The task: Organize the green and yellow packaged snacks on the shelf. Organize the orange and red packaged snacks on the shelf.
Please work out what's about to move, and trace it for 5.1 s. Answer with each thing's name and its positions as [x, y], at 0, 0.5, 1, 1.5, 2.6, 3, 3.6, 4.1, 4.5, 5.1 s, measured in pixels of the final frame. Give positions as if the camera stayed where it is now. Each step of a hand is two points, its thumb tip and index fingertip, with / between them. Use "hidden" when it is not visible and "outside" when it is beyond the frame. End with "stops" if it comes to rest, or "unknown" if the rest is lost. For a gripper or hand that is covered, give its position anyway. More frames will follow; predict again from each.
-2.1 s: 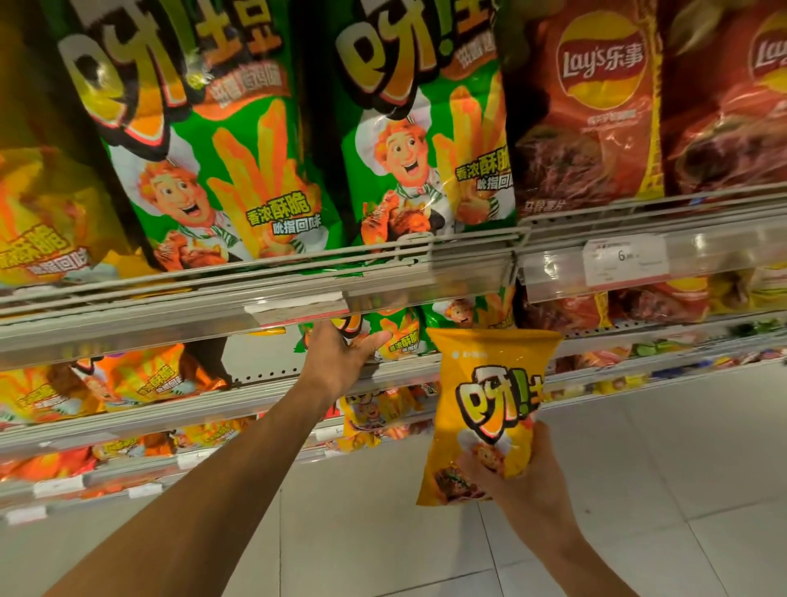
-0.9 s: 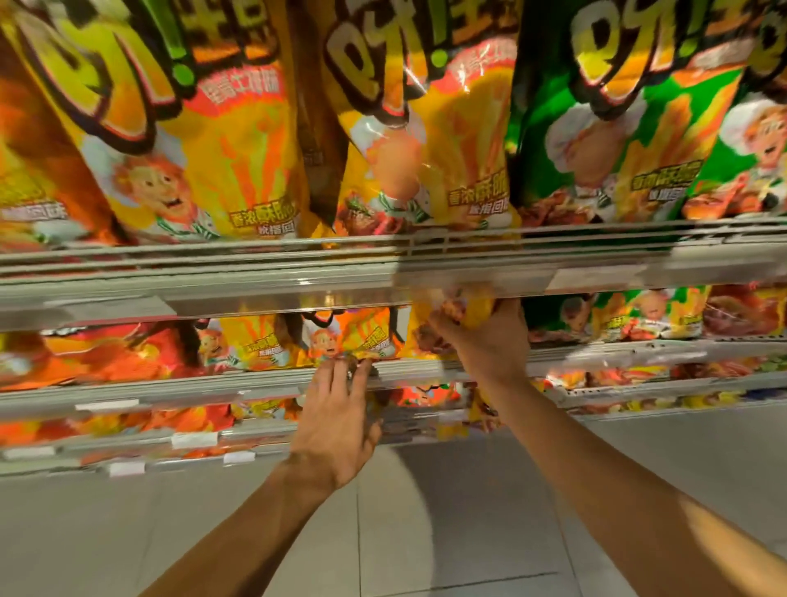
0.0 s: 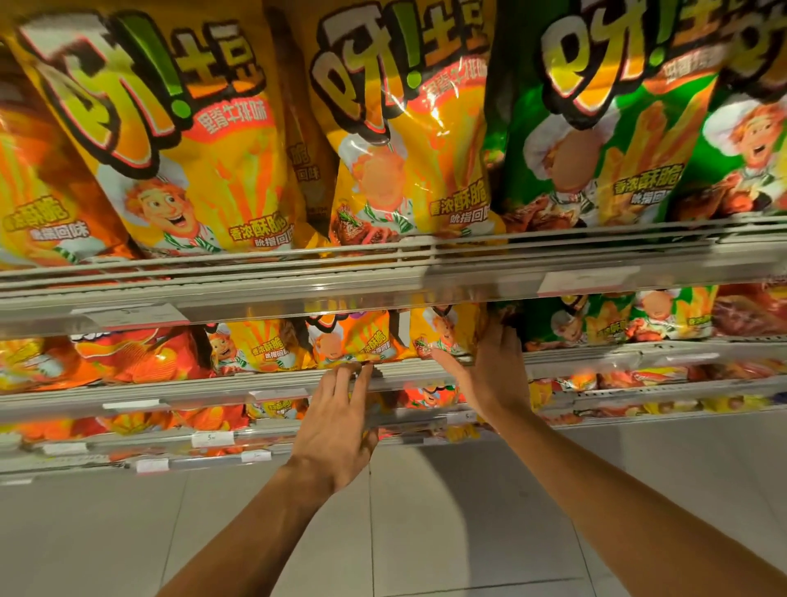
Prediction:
orange potato stick bag: [353, 338] [353, 338] [353, 338] [340, 338] [448, 412] [448, 426] [332, 419] [205, 367] [237, 346] [224, 347]
yellow potato stick bag: [255, 346] [255, 346] [258, 344] [259, 347] [338, 337] [357, 336] stops
left hand: [384, 421]/[367, 356] [250, 416]/[228, 382] [249, 353]/[222, 330] [254, 341]/[235, 327] [347, 339]/[326, 329] [370, 339]/[343, 328] [245, 403]/[245, 364] [166, 444]/[165, 379] [176, 438]/[164, 375] [166, 445]/[157, 376]
right hand: [430, 351]/[487, 318] [395, 406]/[420, 378] [309, 351]/[377, 310] [303, 331]/[362, 293] [414, 448]/[461, 415] [418, 463]/[471, 415] [292, 464]/[349, 416] [187, 368]/[233, 342] [213, 334]/[275, 309] [204, 356]/[273, 327]

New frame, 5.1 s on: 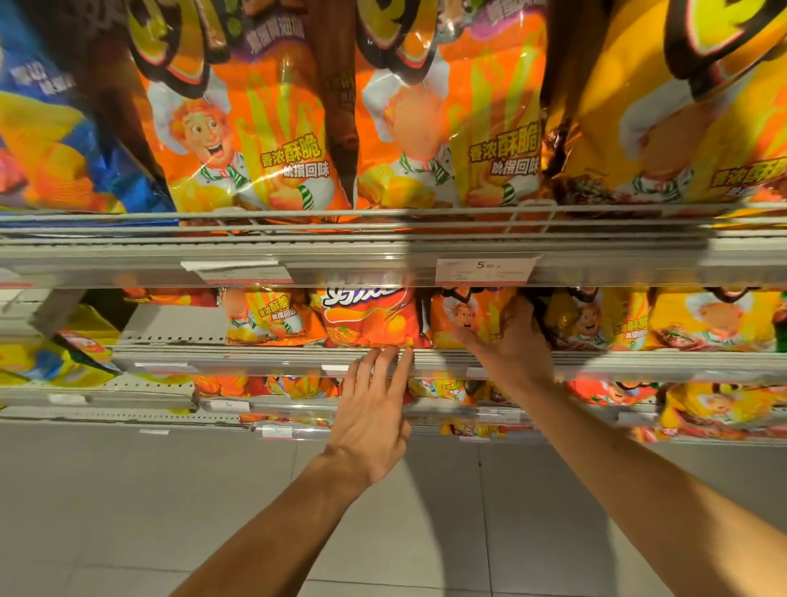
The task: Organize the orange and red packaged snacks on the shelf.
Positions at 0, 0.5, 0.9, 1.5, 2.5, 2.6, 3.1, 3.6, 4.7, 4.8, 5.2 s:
red and cream chip bag: [366, 316] [366, 316] [371, 313] [358, 315] [490, 430] [497, 441] [487, 461] [374, 445] [251, 316] stops
orange potato stick bag: [271, 316] [271, 316] [268, 316] [262, 316] [344, 313] [354, 311] [379, 311] [364, 315] stops
left hand: [411, 413]/[406, 341] [259, 366]/[243, 332] [271, 310]/[250, 304] [266, 305]/[247, 313] [354, 300]/[337, 296] [361, 302]/[335, 294] [395, 327]/[377, 319] [319, 373]/[308, 323] [205, 396]/[182, 331] [205, 395]/[181, 331] [207, 380]/[179, 329]
right hand: [452, 326]/[505, 302] [434, 381]/[462, 360] [344, 331]/[377, 281] [330, 318]/[380, 282] [444, 457]/[482, 440] [452, 469]/[492, 448] [441, 489]/[482, 471] [327, 487]/[383, 445] [216, 306]/[279, 290] [213, 310]/[280, 291] [222, 323]/[290, 296]

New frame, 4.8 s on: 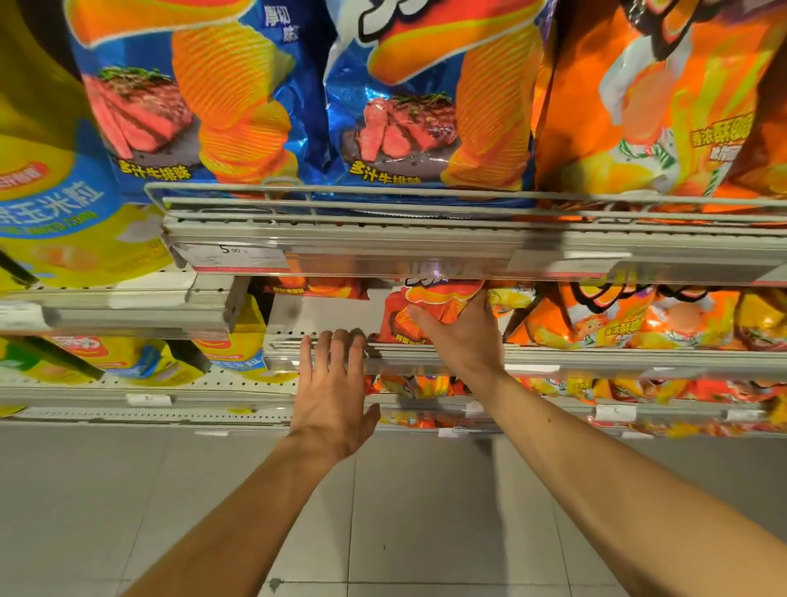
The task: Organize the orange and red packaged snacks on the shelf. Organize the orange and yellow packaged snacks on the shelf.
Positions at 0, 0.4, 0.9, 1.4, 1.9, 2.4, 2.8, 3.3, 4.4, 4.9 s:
red and cream chip bag: [430, 310] [433, 309] [435, 274] stops
orange potato stick bag: hidden hidden [427, 381] [427, 381] [428, 376] [424, 371] [435, 375] [499, 366] stops
red and cream chip bag: hidden hidden [506, 387] [506, 387] [503, 382] [491, 372] [520, 378] [584, 427] [436, 380] [410, 364]
left hand: [383, 397]/[356, 326] [393, 380]/[360, 324] [438, 418]/[412, 390] [432, 394]/[401, 375] [445, 391]/[391, 348] [442, 389]/[406, 359] [457, 390]/[416, 362] [522, 385]/[477, 355] [399, 414]/[393, 399] [400, 413]/[393, 397]
right hand: [408, 304]/[458, 285] [430, 319]/[476, 290] [541, 416]/[549, 414] [521, 394]/[539, 372] [487, 393]/[540, 350] [469, 382]/[522, 347] [506, 381]/[548, 354] [556, 439]/[595, 409] [423, 387]/[469, 354] [398, 369]/[438, 345]

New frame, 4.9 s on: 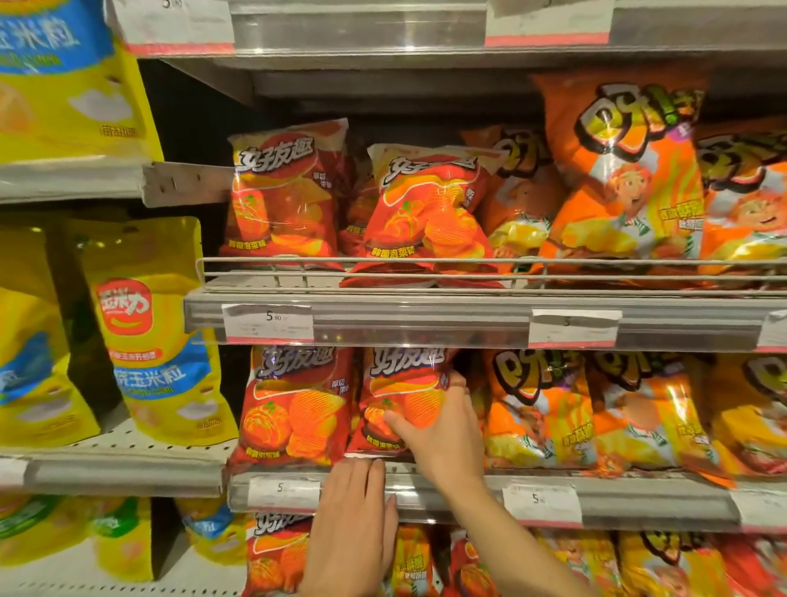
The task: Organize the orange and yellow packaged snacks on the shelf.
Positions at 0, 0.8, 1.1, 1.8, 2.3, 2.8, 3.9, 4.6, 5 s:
yellow potato stick bag: [748, 416] [748, 416] [748, 416] [748, 416] [756, 412] [768, 410] outside outside outside
left hand: [392, 512]/[380, 477] [422, 510]/[408, 482] [533, 502]/[524, 494] outside/[767, 400] outside/[740, 425] outside/[743, 391] outside/[785, 383] outside outside
right hand: [386, 407]/[444, 383] [437, 467]/[469, 409] [620, 472]/[607, 455] outside outside outside outside outside outside

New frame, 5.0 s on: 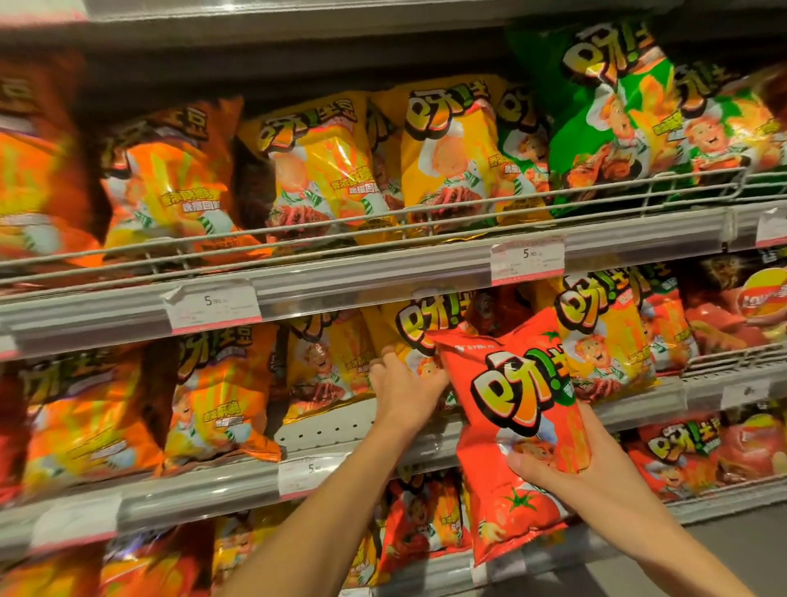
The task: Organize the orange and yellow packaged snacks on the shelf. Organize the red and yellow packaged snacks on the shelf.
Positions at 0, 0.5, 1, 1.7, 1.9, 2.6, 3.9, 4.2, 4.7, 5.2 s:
yellow potato stick bag: [418, 338] [401, 343] [334, 372] stops
red tomato potato stick bag: [516, 431] [486, 422] [465, 408] [632, 443] [702, 435] [742, 418] [561, 330] [559, 334] stops
yellow potato stick bag: [600, 335] [600, 335] [600, 335] [600, 335] [600, 335] [565, 334] [451, 351] [453, 350] [449, 351] [446, 351]
left hand: [451, 360]/[403, 349] [428, 371]/[385, 357] [345, 376]/[305, 373] [517, 405]/[502, 368] [590, 371]/[524, 339] [591, 350]/[526, 334] [465, 371]/[406, 333] [466, 372]/[403, 325] [454, 376]/[412, 341] [448, 377]/[406, 337]
right hand: [517, 461]/[535, 387] [472, 458]/[495, 391] [446, 439]/[482, 378] [627, 483]/[655, 416] [689, 473]/[718, 419] [723, 448]/[754, 399] [553, 341]/[599, 299] [551, 349]/[600, 303] [544, 352]/[594, 309] [545, 351]/[594, 316]

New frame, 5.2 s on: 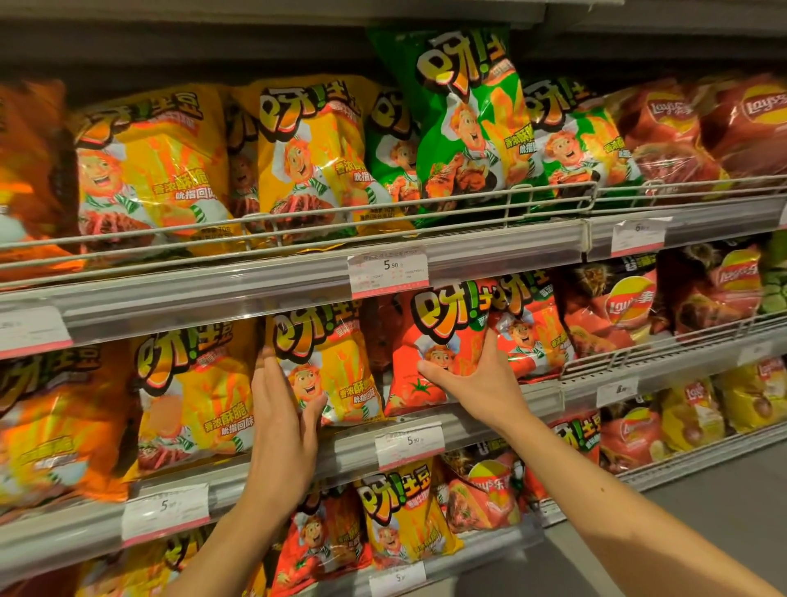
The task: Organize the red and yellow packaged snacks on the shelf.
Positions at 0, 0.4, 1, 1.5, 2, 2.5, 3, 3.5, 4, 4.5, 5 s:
red and black Lay's bag: [480, 489] [480, 489] [480, 489] [480, 489] [486, 471] [486, 471] [518, 465] [567, 444] stops
red tomato potato stick bag: [578, 441] [578, 441] [578, 441] [578, 441] [566, 450] [561, 445] [660, 484] [686, 563] [622, 543] [500, 499] [482, 476]
left hand: [321, 394]/[277, 353] [308, 432]/[290, 382] [383, 560]/[382, 548] [481, 530]/[462, 503] [516, 488]/[483, 498] [525, 480]/[473, 486] [541, 474]/[479, 454] [588, 455]/[532, 445] [550, 482]/[527, 459] outside outside
right hand: [418, 363]/[481, 323] [434, 370]/[492, 328] [551, 522]/[556, 521] [572, 530]/[591, 528] [546, 475]/[581, 440] [538, 458]/[566, 428] [630, 502]/[664, 495] outside/[685, 586] outside/[627, 559] [486, 522]/[510, 499] [475, 475]/[500, 454]

